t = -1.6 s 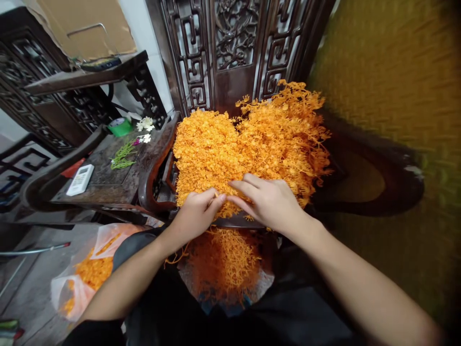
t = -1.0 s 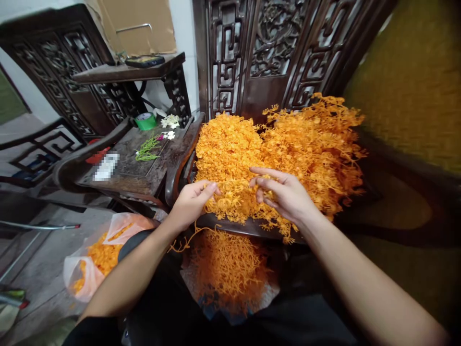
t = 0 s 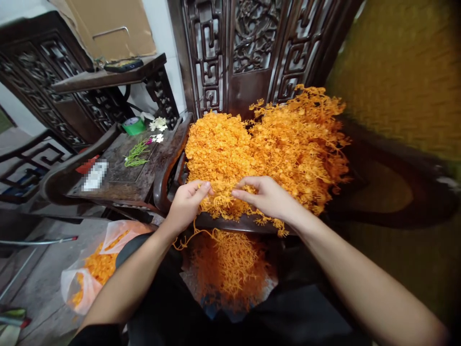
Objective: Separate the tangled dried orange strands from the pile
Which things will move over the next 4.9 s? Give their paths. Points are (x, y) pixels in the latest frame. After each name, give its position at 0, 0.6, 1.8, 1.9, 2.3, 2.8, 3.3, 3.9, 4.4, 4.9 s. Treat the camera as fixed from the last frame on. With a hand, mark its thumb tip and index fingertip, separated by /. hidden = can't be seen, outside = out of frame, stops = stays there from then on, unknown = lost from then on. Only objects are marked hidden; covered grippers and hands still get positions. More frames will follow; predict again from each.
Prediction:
orange branching sprig: (210, 210) (216, 207) (206, 208) (214, 203) (235, 202) (212, 203) (197, 188) (239, 197) (255, 201) (233, 216)
left hand: (210, 182)/(210, 195) (215, 184)/(212, 198) (212, 181)/(210, 198) (214, 178)/(215, 193) (235, 180)/(234, 191) (219, 186)/(220, 190) (193, 167)/(193, 181) (235, 194)/(245, 182) (221, 234)/(253, 230) (204, 194)/(210, 195)
right hand: (232, 191)/(236, 192) (246, 181)/(236, 175) (272, 161)/(268, 158) (277, 164)/(273, 159) (263, 178)/(259, 173) (221, 195)/(216, 194) (230, 204)/(214, 195) (255, 173)/(260, 177) (264, 166)/(268, 171) (230, 184)/(231, 186)

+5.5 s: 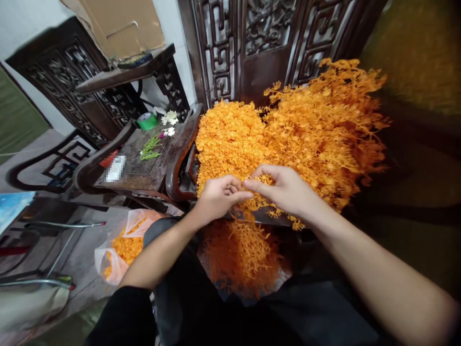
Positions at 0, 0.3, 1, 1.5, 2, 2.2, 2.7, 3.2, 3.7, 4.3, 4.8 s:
orange branching sprig: (246, 210) (227, 213) (236, 196) (242, 196) (220, 192) (217, 195) (223, 192) (227, 200) (228, 196) (212, 192) (225, 195)
handful of orange florets: hidden hidden hidden hidden hidden hidden hidden (281, 165) (268, 176) (229, 188) (252, 184)
left hand: (254, 194)/(241, 193) (239, 193)/(225, 196) (237, 167)/(230, 175) (247, 177)/(240, 173) (220, 193)/(217, 179) (215, 193)/(212, 173) (225, 195)/(221, 188) (234, 174)/(226, 175) (231, 172)/(226, 166) (209, 167)/(211, 169) (226, 187)/(224, 181)
right hand: (240, 183)/(249, 188) (245, 199)/(262, 203) (233, 203)/(235, 164) (245, 188)/(246, 170) (229, 193)/(227, 169) (226, 190)/(224, 175) (223, 199)/(219, 167) (275, 152)/(283, 160) (250, 180)/(248, 166) (209, 189)/(209, 187) (233, 187)/(233, 183)

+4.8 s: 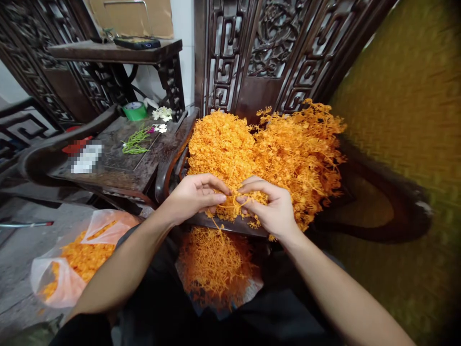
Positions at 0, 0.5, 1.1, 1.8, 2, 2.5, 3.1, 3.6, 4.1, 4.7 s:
orange branching sprig: (228, 206) (240, 205) (225, 208) (204, 184) (215, 184) (219, 191) (230, 220) hidden hidden hidden
handful of orange florets: (256, 198) (288, 199) (246, 200) (274, 174) (274, 181) (275, 184) (240, 112) (258, 94) hidden hidden
left hand: (230, 197)/(226, 190) (238, 204)/(247, 189) (225, 199)/(229, 199) (202, 185)/(202, 184) (208, 189)/(208, 186) (217, 193)/(217, 187) (224, 227)/(227, 228) (216, 270)/(216, 272) (252, 252)/(248, 256) (362, 135)/(354, 118)
right hand: (237, 199)/(237, 194) (268, 204)/(265, 187) (230, 198)/(230, 198) (258, 175)/(257, 174) (255, 179)/(260, 178) (263, 188)/(269, 181) (237, 114)/(235, 111) (252, 92)/(270, 59) (331, 150)/(332, 140) (342, 135)/(346, 122)

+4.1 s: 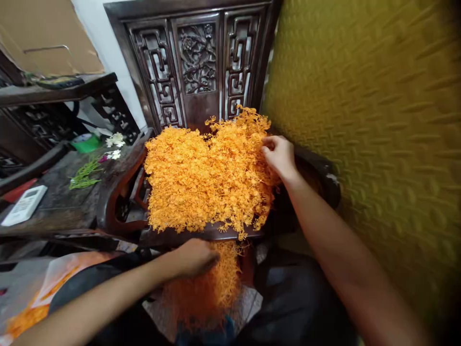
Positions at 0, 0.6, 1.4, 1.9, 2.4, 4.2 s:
left hand: (214, 262)/(212, 266) (272, 134)/(266, 121) (167, 135)/(166, 138) (217, 130)/(221, 121) unknown
right hand: (262, 148)/(261, 140) (262, 136)/(262, 125) (251, 147)/(251, 134) (257, 148)/(258, 136) (261, 146)/(258, 140) (245, 161)/(256, 154)

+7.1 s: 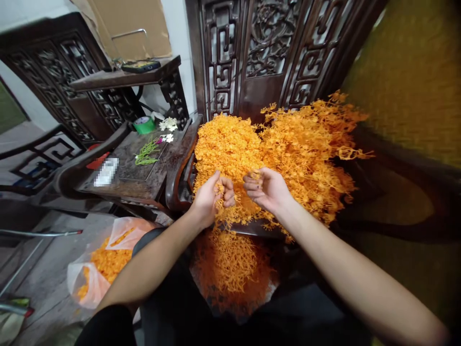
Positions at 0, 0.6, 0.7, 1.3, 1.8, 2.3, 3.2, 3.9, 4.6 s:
long tangled orange sprig: (229, 204) (227, 201) (228, 198) (207, 191) (218, 203) (225, 202) (237, 205) (232, 188) (251, 219)
left hand: (219, 172)/(230, 189) (216, 170)/(232, 179) (216, 171)/(232, 176) (205, 167)/(223, 168) (209, 168)/(225, 166) (241, 190)/(236, 174) (242, 187)/(235, 194) (231, 163)/(234, 167) (249, 196)/(240, 186)
right hand: (252, 171)/(258, 175) (240, 171)/(233, 180) (239, 175)/(234, 185) (271, 161)/(274, 166) (233, 197)/(223, 189) (232, 184)/(234, 191) (249, 171)/(258, 178) (241, 180)/(243, 181) (244, 185)/(246, 186)

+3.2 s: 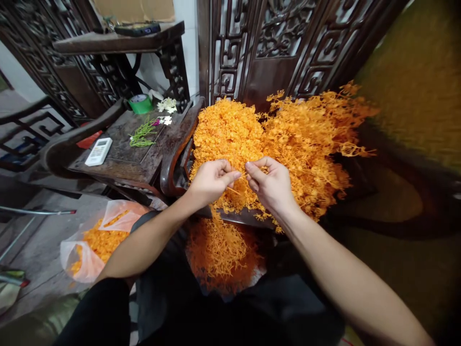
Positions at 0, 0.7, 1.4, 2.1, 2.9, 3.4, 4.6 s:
long tangled orange sprig: (234, 192) (230, 174) (247, 206) (247, 205) (228, 193) (218, 187) (227, 186)
left hand: (241, 174)/(232, 181) (231, 148)/(234, 153) (247, 183)/(239, 173) (247, 167)/(239, 168) (243, 168)/(229, 166) (224, 163)/(216, 164) (233, 167)/(225, 168)
right hand: (250, 158)/(258, 166) (241, 166)/(242, 168) (243, 171)/(245, 173) (256, 168)/(262, 180) (229, 175)/(233, 178) (303, 146)/(304, 159) (248, 169)/(244, 162)

